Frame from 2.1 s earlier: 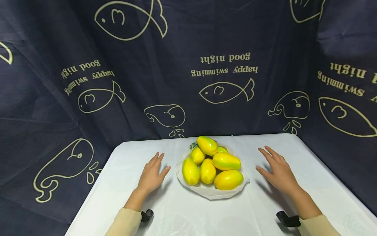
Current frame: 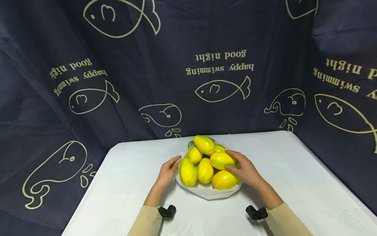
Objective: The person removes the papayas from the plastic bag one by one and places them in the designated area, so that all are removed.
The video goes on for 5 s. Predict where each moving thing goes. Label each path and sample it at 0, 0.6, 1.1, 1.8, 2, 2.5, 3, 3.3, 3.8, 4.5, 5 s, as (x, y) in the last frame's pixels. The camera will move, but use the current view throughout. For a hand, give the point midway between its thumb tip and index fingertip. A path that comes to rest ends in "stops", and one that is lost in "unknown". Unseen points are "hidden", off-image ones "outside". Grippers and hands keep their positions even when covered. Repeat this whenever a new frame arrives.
yellow-green papaya: (223, 161) (224, 160) (226, 155) (245, 148) (250, 149) (254, 151) (255, 150) (256, 150) (256, 150) (253, 152) (252, 152)
right hand: (226, 160) (227, 159) (231, 155) (249, 147) (254, 148) (259, 149) (260, 148) (260, 149) (261, 150) stops

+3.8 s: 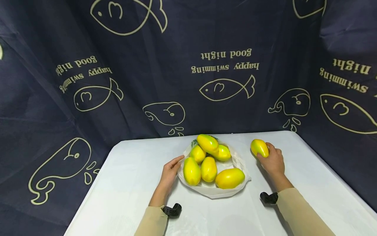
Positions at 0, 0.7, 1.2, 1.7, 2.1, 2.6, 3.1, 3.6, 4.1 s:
right hand: (265, 150) (266, 151) (267, 150) (254, 144) (233, 153) (226, 172) (228, 178) (229, 179) (232, 172)

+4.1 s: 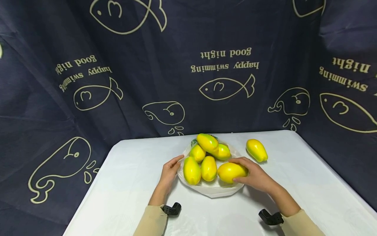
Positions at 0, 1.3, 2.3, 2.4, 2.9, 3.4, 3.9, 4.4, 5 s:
yellow-green papaya: (233, 172) (258, 151) (275, 149) stops
right hand: (232, 171) (260, 150) (279, 146) (281, 146) stops

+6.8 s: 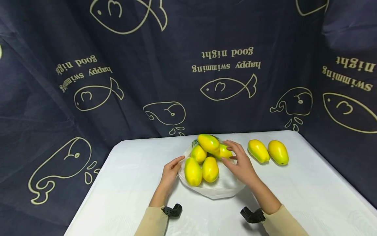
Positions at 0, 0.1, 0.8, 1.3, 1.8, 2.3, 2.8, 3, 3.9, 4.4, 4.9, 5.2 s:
yellow-green papaya: (193, 172) (193, 172) (193, 172) (193, 172) (193, 172) (193, 171) (194, 169) (196, 165) (215, 159) (234, 155) (259, 156) (272, 152)
right hand: (224, 151) (220, 153) (200, 167) (194, 170) (190, 173) (190, 175) (191, 172) (194, 169) (214, 161) (235, 157) (260, 157) (274, 152)

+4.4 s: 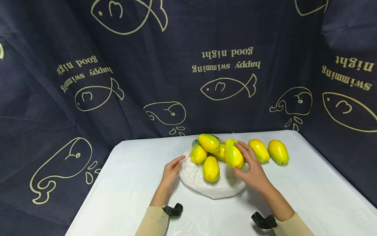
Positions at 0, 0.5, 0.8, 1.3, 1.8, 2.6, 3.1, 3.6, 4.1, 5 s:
yellow-green papaya: (234, 155) (259, 155) (272, 151) (290, 150) (299, 155) (300, 162) (299, 161) (296, 160) stops
right hand: (235, 156) (260, 156) (274, 152) (293, 150) (302, 155) (303, 160) (302, 160) (301, 156) (283, 146) (235, 138)

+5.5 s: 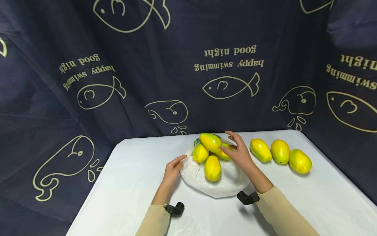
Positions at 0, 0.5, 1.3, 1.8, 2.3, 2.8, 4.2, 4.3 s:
yellow-green papaya: (211, 142) (211, 142) (210, 142) (211, 141) (215, 140) (227, 141) (270, 153) (272, 155)
right hand: (224, 140) (217, 141) (214, 142) (215, 142) (220, 142) (232, 143) (278, 154) (280, 156)

